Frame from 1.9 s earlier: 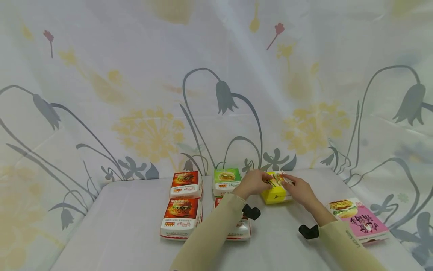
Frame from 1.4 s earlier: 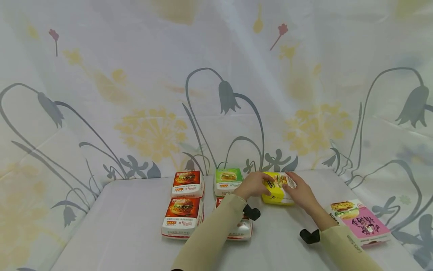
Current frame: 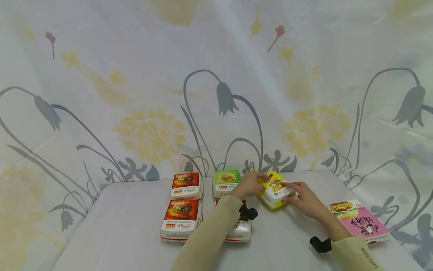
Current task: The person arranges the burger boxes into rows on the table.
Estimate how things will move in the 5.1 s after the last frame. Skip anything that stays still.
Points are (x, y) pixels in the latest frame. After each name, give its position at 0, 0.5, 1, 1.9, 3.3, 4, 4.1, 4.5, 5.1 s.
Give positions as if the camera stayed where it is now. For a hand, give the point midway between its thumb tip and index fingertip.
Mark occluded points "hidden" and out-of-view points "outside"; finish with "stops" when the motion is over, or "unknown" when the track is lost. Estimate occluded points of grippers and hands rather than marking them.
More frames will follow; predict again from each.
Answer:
right hand: (283, 191) (283, 194) (282, 193) (282, 189) (292, 187) (336, 185) (346, 187) (356, 198) (353, 203)

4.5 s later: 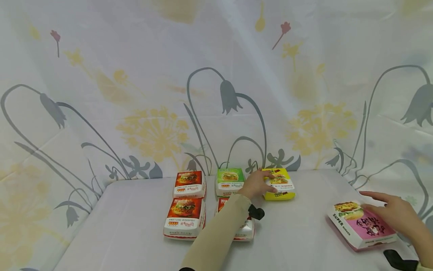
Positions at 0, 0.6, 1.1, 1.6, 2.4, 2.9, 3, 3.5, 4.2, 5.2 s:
pink burger box: (361, 225) (359, 225) (344, 224) (321, 223) (304, 221) (299, 221) (298, 222) (295, 222) stops
left hand: (277, 184) (277, 184) (277, 184) (277, 184) (278, 183) (280, 181) (280, 182) (283, 196) (283, 216) (285, 223)
right hand: (362, 198) (359, 203) (345, 202) (323, 202) (306, 201) (302, 201) (301, 201) (297, 202) (296, 203) (297, 207)

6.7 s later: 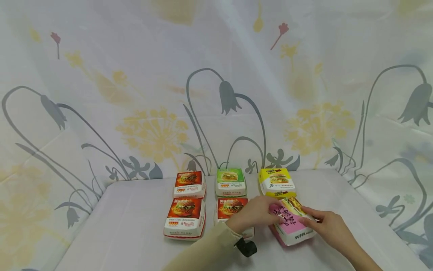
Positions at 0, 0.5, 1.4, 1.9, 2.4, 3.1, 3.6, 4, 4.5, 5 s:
left hand: (285, 212) (288, 212) (288, 212) (288, 211) (286, 212) (285, 221) (281, 215) (287, 215) (291, 216) (295, 216)
right hand: (301, 212) (301, 212) (294, 204) (293, 206) (293, 206) (294, 210) (299, 212) (297, 212) (299, 217) (301, 216)

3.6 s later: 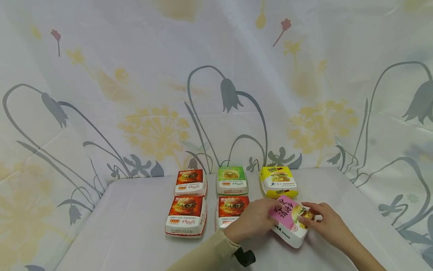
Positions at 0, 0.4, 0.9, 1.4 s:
left hand: (282, 214) (288, 214) (293, 215) (297, 214)

